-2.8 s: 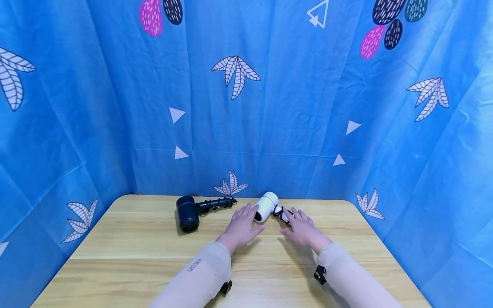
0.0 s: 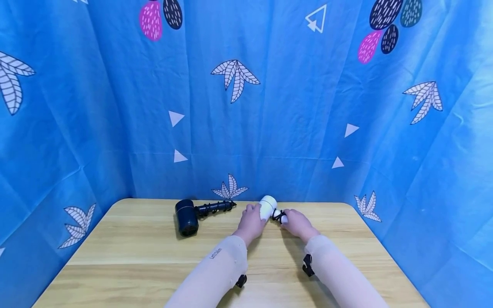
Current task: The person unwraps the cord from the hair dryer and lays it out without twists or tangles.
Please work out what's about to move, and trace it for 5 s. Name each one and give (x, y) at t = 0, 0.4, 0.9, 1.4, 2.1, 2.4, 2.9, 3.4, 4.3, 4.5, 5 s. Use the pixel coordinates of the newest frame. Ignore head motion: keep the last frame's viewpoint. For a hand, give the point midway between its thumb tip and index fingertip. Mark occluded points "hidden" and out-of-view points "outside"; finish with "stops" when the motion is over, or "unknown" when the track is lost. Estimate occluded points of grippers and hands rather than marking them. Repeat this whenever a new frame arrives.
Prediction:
white hair dryer with black cord: (271, 211) (270, 212) (269, 214) (268, 217) (267, 218) (266, 218) (265, 219) (265, 218) (262, 216) (260, 216) (255, 215)
left hand: (260, 213) (260, 213) (259, 212) (258, 214) (257, 218) (257, 220) (255, 222) (254, 222) (252, 222) (250, 222) (244, 220)
right hand: (280, 223) (280, 224) (278, 225) (276, 226) (278, 228) (277, 227) (277, 229) (277, 229) (274, 227) (273, 227) (268, 226)

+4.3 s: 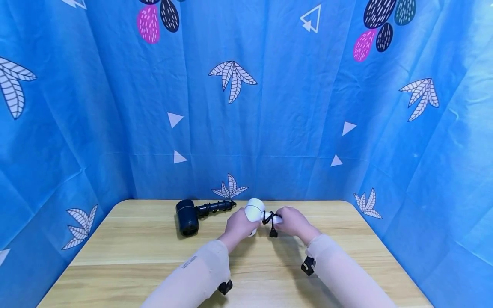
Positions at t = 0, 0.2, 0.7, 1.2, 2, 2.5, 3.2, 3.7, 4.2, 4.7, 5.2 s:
white hair dryer with black cord: (262, 215) (259, 215) (255, 213) (249, 214) (247, 215) (245, 214) (243, 211) stops
left hand: (252, 221) (250, 221) (244, 219) (236, 220) (233, 219) (231, 219) (230, 216) stops
right hand: (274, 225) (272, 225) (268, 225) (262, 225) (261, 226) (260, 225) (259, 222) (260, 220) (256, 218) (256, 216) (257, 214)

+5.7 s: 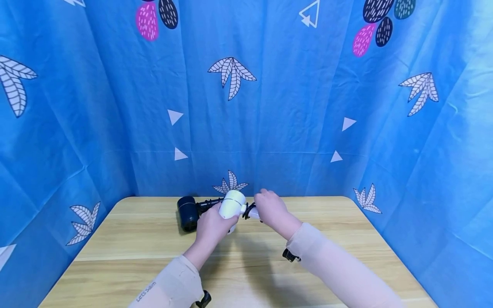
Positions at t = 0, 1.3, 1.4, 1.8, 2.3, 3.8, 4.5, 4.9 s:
left hand: (228, 212) (224, 210) (224, 209) (223, 209) (222, 208) (218, 210) stops
right hand: (257, 208) (257, 214) (257, 216) (251, 219) (247, 225) (245, 226) (257, 201) (259, 204)

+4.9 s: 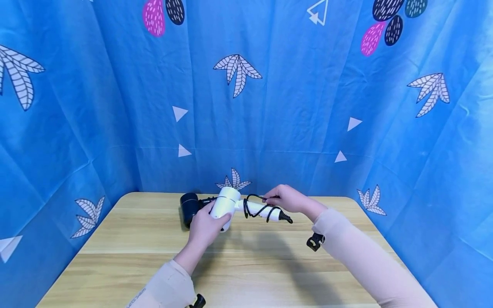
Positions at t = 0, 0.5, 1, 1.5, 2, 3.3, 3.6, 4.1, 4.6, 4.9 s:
right hand: (262, 203) (266, 216) (258, 224) (258, 230) (258, 235) (258, 223) (259, 214) (262, 196) (263, 189) (265, 187)

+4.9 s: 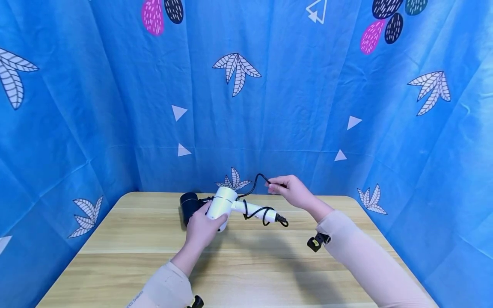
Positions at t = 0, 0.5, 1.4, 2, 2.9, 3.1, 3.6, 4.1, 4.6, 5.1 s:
right hand: (265, 186) (264, 191) (267, 211) (267, 227) (264, 237) (263, 240) (263, 235) (265, 218) (267, 204) (271, 196)

